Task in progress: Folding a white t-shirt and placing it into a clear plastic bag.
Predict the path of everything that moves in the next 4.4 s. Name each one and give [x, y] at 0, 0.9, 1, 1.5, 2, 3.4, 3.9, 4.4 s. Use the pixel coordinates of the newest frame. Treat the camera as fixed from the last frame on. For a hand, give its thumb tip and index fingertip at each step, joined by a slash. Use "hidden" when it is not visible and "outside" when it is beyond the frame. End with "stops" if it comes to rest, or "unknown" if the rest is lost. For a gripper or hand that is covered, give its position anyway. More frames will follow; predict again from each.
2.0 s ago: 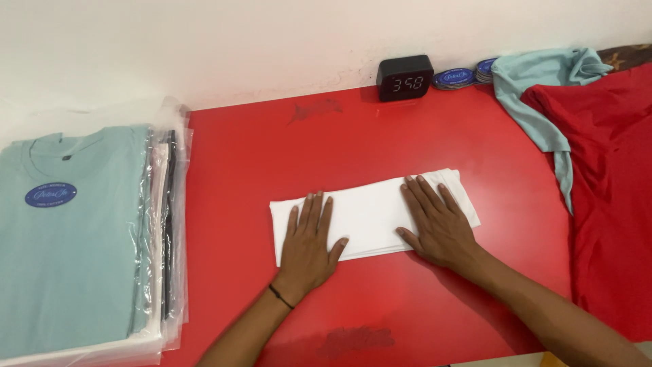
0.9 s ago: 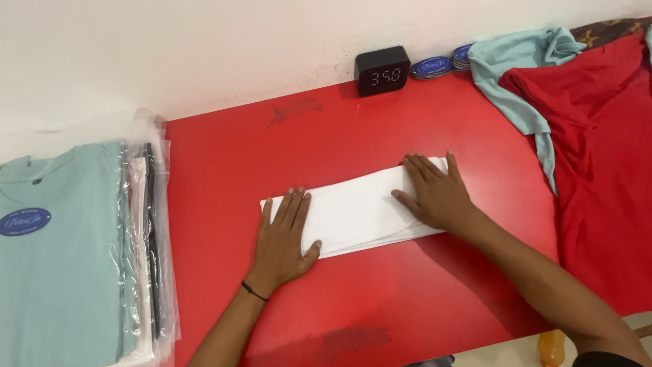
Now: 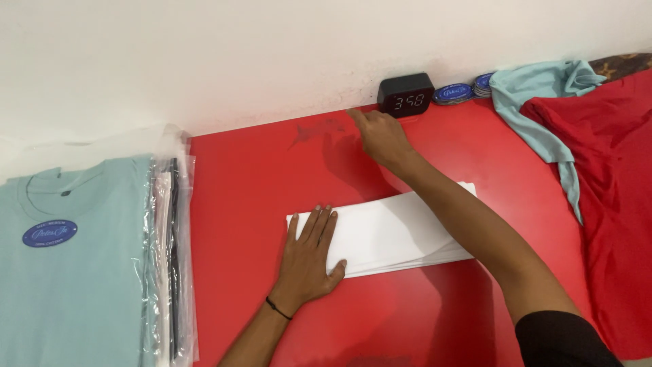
folded white t-shirt: [383, 234] [383, 234] [383, 234] [383, 234] [383, 234] [415, 204] [415, 207] [413, 213]
left hand: [342, 263]/[336, 214] [352, 261]/[337, 214] [352, 261]/[336, 214] [353, 260]/[336, 214] [375, 253]/[356, 207] [326, 220]/[319, 233] [327, 225]/[317, 233] [343, 216]/[331, 206]
right hand: [362, 125]/[351, 112] [358, 158]/[349, 143] [352, 148]/[342, 128] [355, 151]/[347, 127] [425, 228]/[431, 189] [511, 192]/[519, 194] [474, 188]/[475, 164] [446, 207]/[459, 178]

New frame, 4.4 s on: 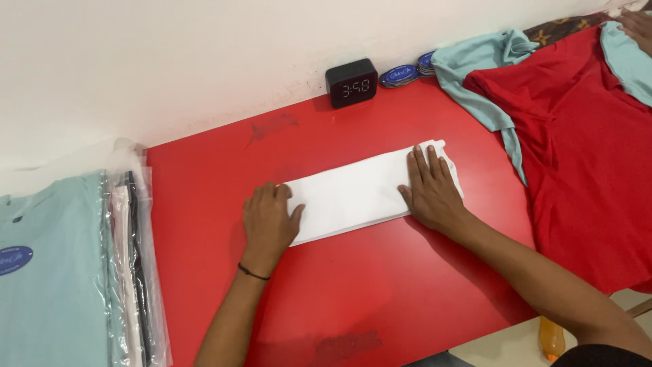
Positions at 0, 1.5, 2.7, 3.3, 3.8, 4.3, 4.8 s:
folded white t-shirt: [365, 195] [409, 169] [417, 163] stops
left hand: [300, 207]/[287, 199] [249, 230]/[245, 206] [79, 264]/[71, 254] [95, 257]/[97, 264] [92, 258]/[85, 260] [96, 261]/[90, 261] [99, 266]/[94, 261]
right hand: [400, 186]/[410, 156] [429, 162]/[428, 128] [157, 228]/[173, 232] [130, 235]/[140, 233] [138, 231]/[146, 231] stops

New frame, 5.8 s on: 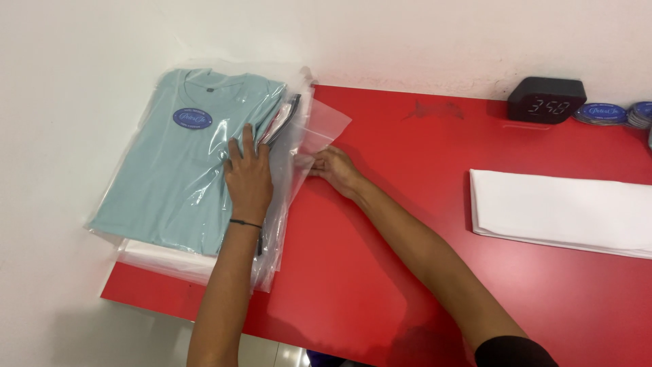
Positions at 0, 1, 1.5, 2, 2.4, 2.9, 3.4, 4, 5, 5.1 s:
clear plastic bag: [304, 168] [309, 170] [321, 177] [366, 193] [434, 192] [465, 191] [462, 184] [433, 170] [417, 176] [421, 176]
left hand: [261, 155]/[260, 153] [262, 158]/[262, 154] [262, 158]/[262, 155] [278, 175]/[273, 160] [324, 172]/[318, 153] [412, 256]/[424, 226] [394, 234]/[397, 235] [360, 186]/[318, 160] [338, 179]/[329, 156] [380, 188]/[389, 167]
right hand: [311, 153]/[309, 152] [310, 153]/[306, 151] [347, 170]/[345, 169] [446, 172]/[442, 167] [539, 188]/[519, 195] [585, 207]/[557, 210] [578, 214]/[580, 198] [548, 232]/[550, 223] [577, 205]/[572, 211] [579, 189]/[577, 180]

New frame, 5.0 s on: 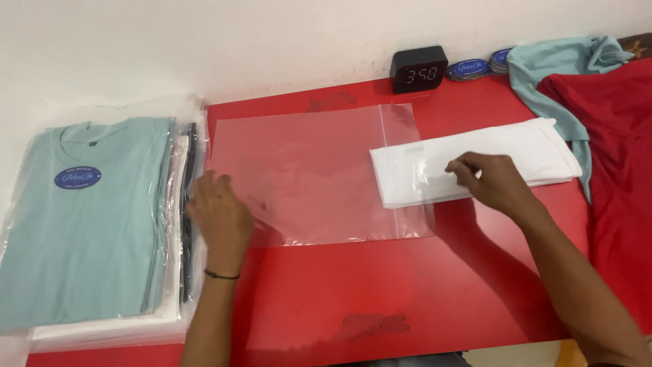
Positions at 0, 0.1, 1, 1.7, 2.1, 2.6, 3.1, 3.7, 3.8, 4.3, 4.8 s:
folded white t-shirt: [474, 163] [474, 163] [474, 163] [474, 163] [474, 163] [474, 163] [492, 159] [480, 167] [472, 171] [443, 174] [423, 180]
clear plastic bag: [319, 175] [319, 176] [299, 178] [299, 178] [299, 177] [300, 175] [298, 175] [301, 177] [300, 177] [302, 176] [305, 175]
left hand: [244, 200]/[226, 181] [285, 198]/[285, 176] [326, 195]/[315, 171] [309, 188]/[312, 171] [305, 191]/[308, 168] [303, 191]/[303, 167] [311, 191]/[311, 167] [317, 196]/[317, 171] [317, 196]/[319, 171] [324, 199]/[325, 172] [351, 218]/[332, 174]
right hand: [453, 166]/[452, 172] [453, 150]/[450, 142] [398, 148]/[392, 158] [374, 162]/[385, 183] [388, 178]/[394, 140] [362, 197]/[351, 172] [420, 148]/[421, 125] [442, 137]/[431, 129] [423, 141]/[411, 137] [365, 157]/[364, 148] [372, 171]/[372, 149]

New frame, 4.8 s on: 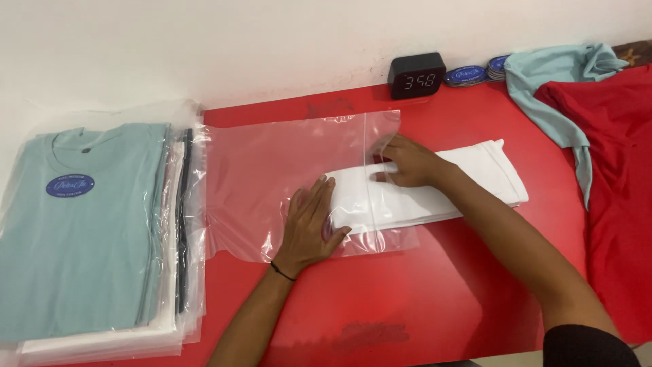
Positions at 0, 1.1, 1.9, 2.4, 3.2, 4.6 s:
folded white t-shirt: [424, 189] [411, 205] [374, 207] [387, 211] [373, 208] [344, 206]
clear plastic bag: [306, 186] [322, 182] [326, 183] [341, 179] [345, 179] [338, 182]
left hand: [352, 228]/[333, 184] [368, 249]/[355, 198] [364, 247]/[358, 200] [364, 245]/[351, 196] [363, 248]/[356, 197] [363, 245]/[339, 188]
right hand: [373, 180]/[372, 158] [399, 187]/[406, 171] [394, 195]/[399, 173] [427, 196]/[426, 182] [406, 197]/[423, 197] [359, 222]/[344, 185]

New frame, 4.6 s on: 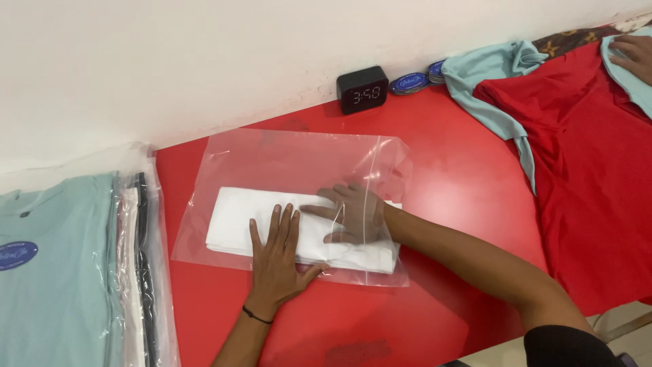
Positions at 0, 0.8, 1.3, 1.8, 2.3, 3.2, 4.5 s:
clear plastic bag: [295, 205] [309, 208] [322, 207] [325, 205] stops
left hand: [330, 264]/[297, 211] [291, 240]/[266, 206] [282, 235]/[256, 206] [284, 234]/[255, 206] [282, 234]/[252, 206] [281, 234]/[251, 206] [299, 247]/[280, 214]
right hand: [324, 240]/[304, 206] [332, 245]/[308, 208] [334, 250]/[311, 219] [360, 226]/[357, 193] [349, 231]/[346, 205] [353, 255]/[330, 223] [373, 210]/[367, 210]

